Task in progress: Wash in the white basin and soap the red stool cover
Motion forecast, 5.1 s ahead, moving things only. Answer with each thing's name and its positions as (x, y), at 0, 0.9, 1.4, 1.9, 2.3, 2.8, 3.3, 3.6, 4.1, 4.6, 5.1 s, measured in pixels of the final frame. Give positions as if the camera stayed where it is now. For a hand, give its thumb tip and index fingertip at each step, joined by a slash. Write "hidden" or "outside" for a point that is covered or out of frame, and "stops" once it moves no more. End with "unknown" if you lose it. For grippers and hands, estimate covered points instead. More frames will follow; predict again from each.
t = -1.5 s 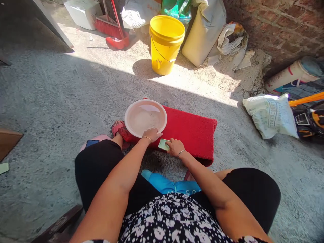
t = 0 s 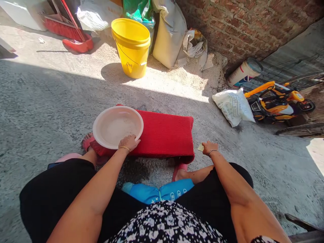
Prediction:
pale green scrubbing brush: (201, 148) (198, 147) (193, 154) (150, 142) (170, 137) (154, 135) (191, 132) (154, 131) (201, 135) (154, 125) (182, 125)
left hand: (139, 140)/(135, 139) (138, 140)/(135, 139) (135, 142)/(136, 137) (133, 144)/(137, 139) (136, 145)/(135, 141) stops
right hand: (202, 149)/(200, 146) (200, 152)/(198, 147) (198, 157)/(195, 153) (154, 147)/(153, 142) (173, 140)/(172, 137) (159, 139)/(156, 134) (195, 135)/(193, 132) (158, 134)/(155, 131) (203, 136)/(202, 135) (157, 131)/(155, 125) (183, 130)/(183, 127)

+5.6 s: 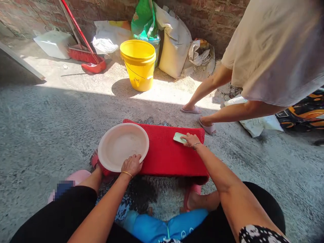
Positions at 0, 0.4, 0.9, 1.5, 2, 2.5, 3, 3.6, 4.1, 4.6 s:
pale green scrubbing brush: (180, 138) (201, 137) (168, 132) (164, 131) (193, 132) (172, 128) (190, 128) (157, 136) (216, 143) (159, 141)
right hand: (184, 144)/(181, 139) (200, 142)/(200, 139) (169, 139)/(169, 133) (169, 137)/(169, 132) (195, 138)/(193, 132) (173, 134)/(174, 130) (190, 132)/(191, 130) (159, 143)/(159, 137) (214, 146)/(215, 144) (163, 147)/(161, 140)

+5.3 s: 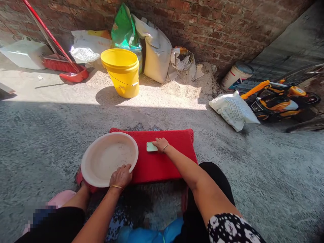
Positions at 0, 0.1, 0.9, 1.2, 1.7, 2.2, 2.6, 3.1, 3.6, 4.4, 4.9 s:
pale green scrubbing brush: (152, 146) (164, 143) (185, 136) (194, 137) (143, 150) (173, 144) (184, 145) (144, 159) (206, 155) (165, 155) (171, 164)
right hand: (158, 150)/(154, 144) (169, 147)/(165, 142) (188, 141)/(186, 138) (196, 140)/(196, 139) (146, 155)/(142, 150) (177, 149)/(173, 143) (187, 150)/(184, 145) (149, 160)/(144, 157) (208, 156)/(206, 153) (170, 160)/(165, 154) (176, 169)/(172, 163)

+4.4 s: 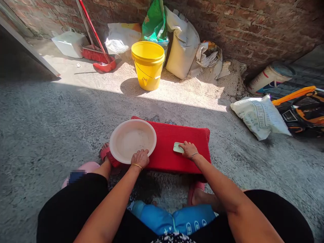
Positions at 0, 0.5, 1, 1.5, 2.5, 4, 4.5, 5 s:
pale green scrubbing brush: (179, 148) (184, 157) (180, 159) (179, 164) (177, 165) (184, 160) (208, 162) (192, 161)
right hand: (184, 153)/(179, 147) (189, 163)/(186, 156) (185, 166)/(181, 158) (183, 171)/(180, 163) (181, 173)/(179, 165) (189, 168)/(184, 159) (214, 171)/(211, 163) (197, 169)/(195, 162)

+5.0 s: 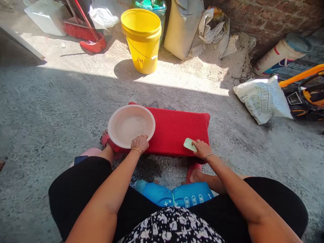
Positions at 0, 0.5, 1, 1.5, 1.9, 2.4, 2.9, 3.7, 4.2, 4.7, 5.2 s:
pale green scrubbing brush: (190, 144) (160, 148) (216, 149) (161, 134) (224, 142) (160, 121) (218, 134) (156, 110) (208, 115) (186, 115) (214, 119)
right hand: (195, 152)/(193, 145) (166, 155)/(163, 148) (218, 152)/(217, 149) (166, 139)/(163, 134) (223, 146)/(223, 142) (162, 128)/(162, 122) (220, 137)/(217, 134) (158, 115)/(158, 110) (206, 117)/(208, 116) (189, 121)/(187, 116) (216, 123)/(215, 120)

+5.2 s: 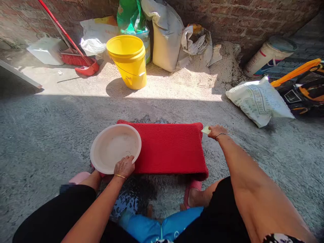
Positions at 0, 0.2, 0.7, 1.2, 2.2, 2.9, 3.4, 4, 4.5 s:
pale green scrubbing brush: (207, 130) (183, 128) (212, 137) (151, 135) (209, 136) (214, 136) (157, 127) (208, 132) (190, 141)
right hand: (209, 134)/(209, 130) (187, 133)/(185, 128) (216, 139)/(214, 136) (155, 140)/(153, 136) (213, 140)/(210, 134) (217, 138)/(215, 136) (160, 132)/(159, 128) (212, 136)/(210, 133) (195, 147)/(191, 141)

